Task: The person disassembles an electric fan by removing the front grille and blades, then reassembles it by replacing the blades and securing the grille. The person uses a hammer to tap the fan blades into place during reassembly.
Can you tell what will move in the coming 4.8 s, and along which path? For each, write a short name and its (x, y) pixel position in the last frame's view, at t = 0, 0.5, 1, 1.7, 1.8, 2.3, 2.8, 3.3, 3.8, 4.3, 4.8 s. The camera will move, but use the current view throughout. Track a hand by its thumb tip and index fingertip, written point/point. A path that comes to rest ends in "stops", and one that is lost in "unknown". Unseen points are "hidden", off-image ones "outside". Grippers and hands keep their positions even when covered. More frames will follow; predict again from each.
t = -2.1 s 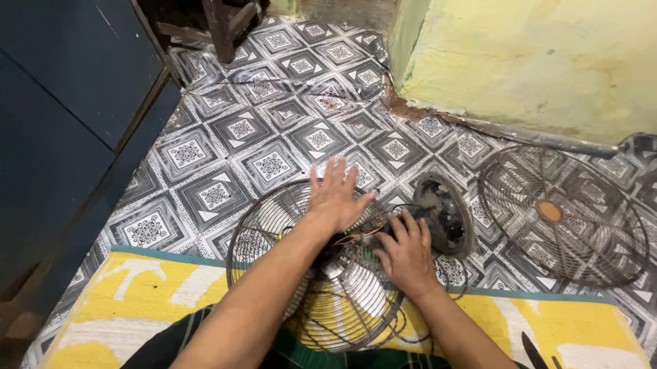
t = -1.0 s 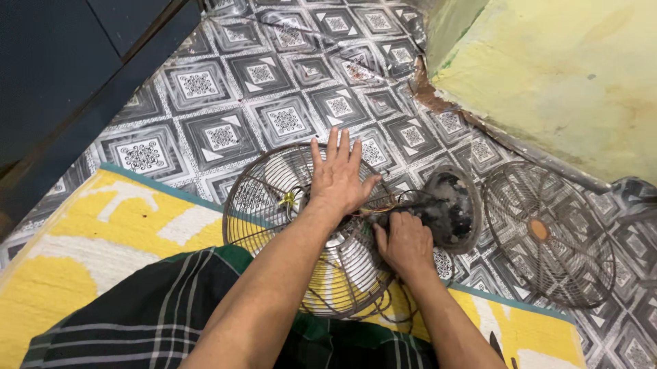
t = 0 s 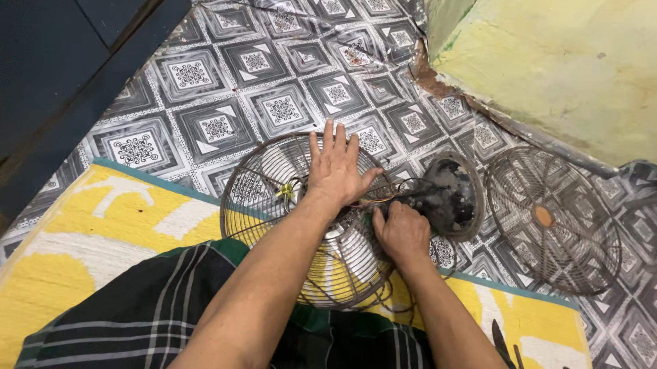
electric table fan with black base: (338, 212) (339, 212) (340, 214) (342, 214) (339, 213) (347, 217) (354, 209) (348, 212) (350, 211) (348, 216) (342, 216)
small black knob: hidden hidden hidden hidden hidden (413, 270) (413, 270) (413, 270) (412, 261) (417, 235) (397, 168)
left hand: (381, 168)/(353, 132) (383, 171)/(354, 134) (383, 171)/(353, 135) (383, 171)/(353, 135) (381, 172)/(352, 136) (375, 163)/(346, 133) (353, 166)/(333, 146) (351, 162)/(331, 143) (350, 159)/(337, 148) (366, 164)/(360, 125) (396, 163)/(396, 157)
right hand: (375, 209)/(393, 216) (378, 210)/(396, 215) (376, 212)/(395, 218) (378, 205)/(393, 218) (377, 208)/(392, 220) (481, 196)/(500, 192) (478, 175)/(480, 179) (436, 277)/(444, 270) (414, 271)/(412, 260) (404, 237)/(402, 226) (395, 172)/(396, 156)

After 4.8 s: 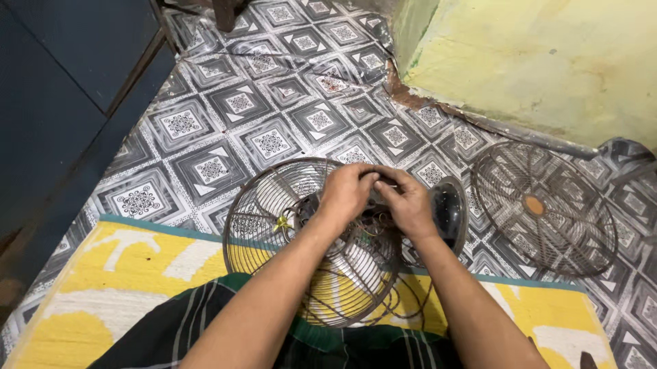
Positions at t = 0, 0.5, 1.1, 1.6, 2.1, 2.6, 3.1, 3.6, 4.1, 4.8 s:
small black knob: (377, 179) (376, 195) (371, 197) (369, 197) (372, 195) (373, 192) (375, 191) (373, 191) (374, 194) hidden
left hand: (376, 175)/(377, 169) (360, 169)/(337, 134) (355, 173)/(333, 141) (355, 173)/(332, 141) (356, 174)/(332, 144) (358, 174)/(331, 146) (358, 176)/(331, 148) (358, 175)/(330, 151) (359, 175)/(333, 153) (361, 175)/(337, 161)
right hand: (378, 184)/(376, 168) (375, 205)/(375, 188) (375, 206)/(371, 193) (374, 204)/(368, 192) (373, 207)/(375, 190) (367, 207)/(375, 193) (364, 205)/(375, 188) (361, 208)/(376, 197) (360, 211)/(373, 185) (407, 212)/(399, 197)

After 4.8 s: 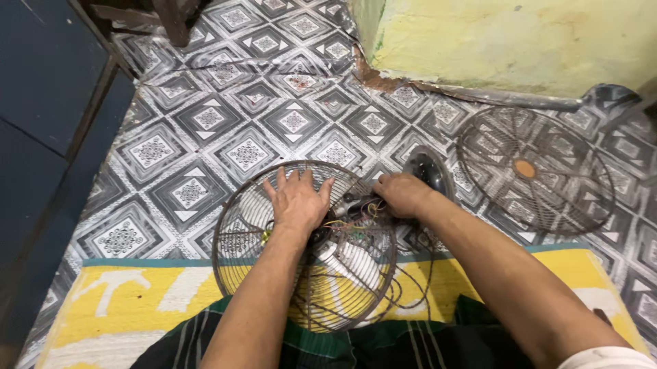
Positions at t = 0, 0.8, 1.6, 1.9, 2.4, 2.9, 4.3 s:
left hand: (330, 178)/(306, 167) (329, 180)/(306, 176) (329, 180)/(305, 177) (333, 181)/(301, 148) stops
right hand: (388, 205)/(378, 191) (341, 196)/(341, 193) (343, 204)/(353, 189) (339, 206)/(347, 185) (338, 205)/(345, 191) (341, 204)/(351, 193) (341, 205)/(343, 193)

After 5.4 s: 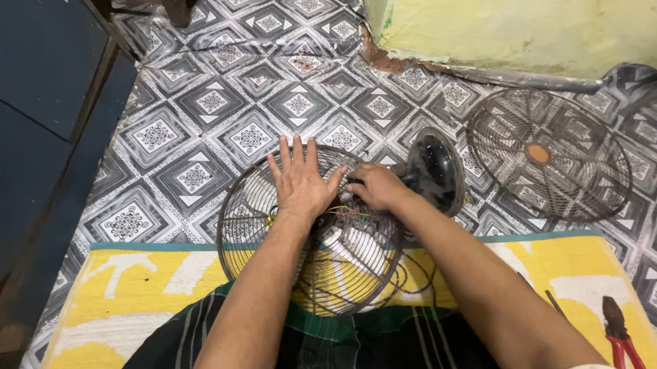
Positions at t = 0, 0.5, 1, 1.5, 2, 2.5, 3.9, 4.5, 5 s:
left hand: (344, 168)/(307, 139) (344, 165)/(307, 138) (345, 167)/(309, 137) (287, 215)/(245, 175) (284, 229)/(244, 193) (309, 209)/(277, 191) (245, 222)/(211, 233) (237, 228)/(231, 236) (248, 224)/(242, 222)
right hand: (346, 189)/(350, 176) (349, 183)/(353, 171) (349, 186)/(354, 176) (451, 165)/(477, 132) (446, 201)/(479, 170) (435, 191)/(457, 177) (293, 196)/(318, 166) (314, 188)/(329, 172) (316, 184)/(330, 170)

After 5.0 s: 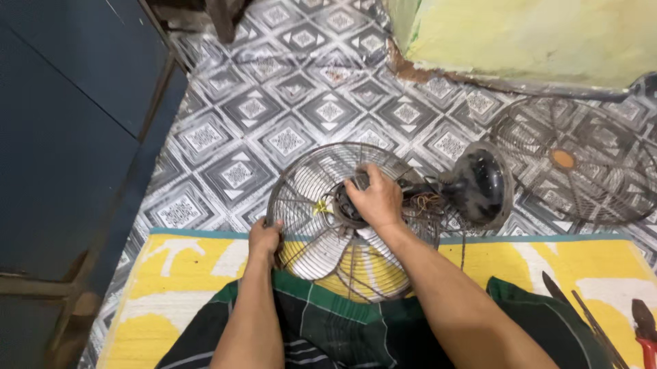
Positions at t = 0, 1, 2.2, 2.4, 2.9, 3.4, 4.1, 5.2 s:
electric table fan with black base: (370, 208) (352, 213) (356, 218) (353, 215) (358, 212) (380, 191) (405, 162) (311, 119)
left hand: (281, 221)/(275, 218) (321, 327)/(314, 321) (279, 286)/(284, 289) (279, 290)/(277, 295) (263, 267)/(279, 272) (286, 228)/(293, 222) (313, 142)/(293, 125) outside
right hand: (346, 182)/(360, 169) (352, 274)/(393, 272) (390, 284)/(394, 277) (390, 278)/(393, 273) (394, 274)/(394, 268) (357, 250)/(390, 184) (493, 116)/(485, 97) (424, 1)/(417, 2)

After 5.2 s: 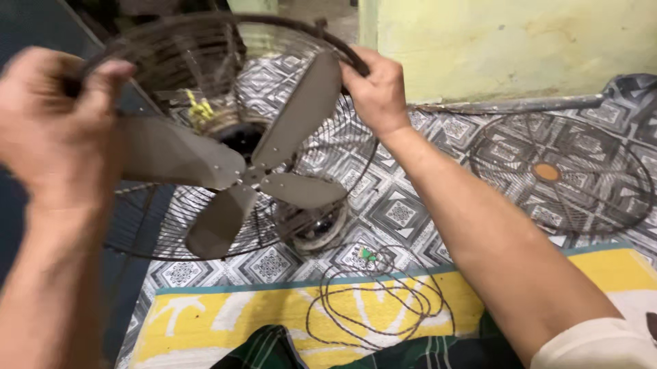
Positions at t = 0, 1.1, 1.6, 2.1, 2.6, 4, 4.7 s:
electric table fan with black base: (257, 169) (331, 153) (333, 154) (333, 154) (332, 156) (332, 156) (327, 154)
power cord with green plug: (378, 300) (378, 300) (378, 300) (378, 300) (378, 300) (382, 296) (347, 310)
left hand: (123, 86)/(100, 97) (281, 89)/(259, 52) (224, 198)/(188, 175) (241, 251)/(216, 230) (235, 151)/(228, 131) (343, 248)/(339, 238) (321, 283)/(323, 277)
right hand: (341, 64)/(338, 65) (418, 140)/(436, 104) (417, 220)/(444, 182) (405, 223)/(431, 186) (408, 192)/(436, 146) (360, 90)/(390, 34) (364, 104)/(396, 34)

